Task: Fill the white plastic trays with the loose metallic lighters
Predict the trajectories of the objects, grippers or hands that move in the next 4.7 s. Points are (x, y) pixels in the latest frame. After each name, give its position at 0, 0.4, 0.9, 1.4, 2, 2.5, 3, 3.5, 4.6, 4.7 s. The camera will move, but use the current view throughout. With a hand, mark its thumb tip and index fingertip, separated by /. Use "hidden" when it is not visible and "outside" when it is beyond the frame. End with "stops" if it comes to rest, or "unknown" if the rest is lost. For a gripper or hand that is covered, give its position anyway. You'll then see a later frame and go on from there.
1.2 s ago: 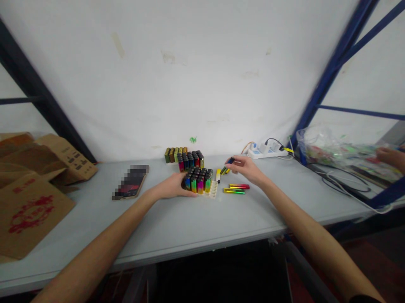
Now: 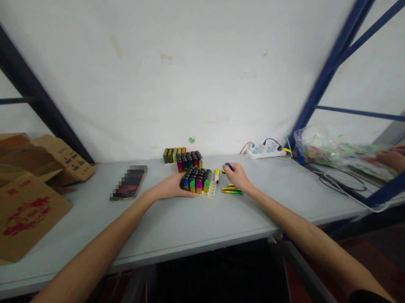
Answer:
blue gradient metallic lighter: (229, 167) (221, 169) (208, 186) (205, 187) stops
gold metallic lighter: (226, 169) (226, 169) (226, 169) (226, 169) (224, 167) (230, 164) (229, 164) (227, 168) (214, 179) (214, 179)
right hand: (222, 165)/(230, 173) (217, 168)/(219, 172) (207, 185)/(214, 187) (208, 185)/(216, 188) (229, 169)/(224, 167) (229, 160)/(230, 157) (226, 158)/(226, 161) (222, 168)/(229, 173) (212, 176)/(218, 181) (212, 178)/(218, 182)

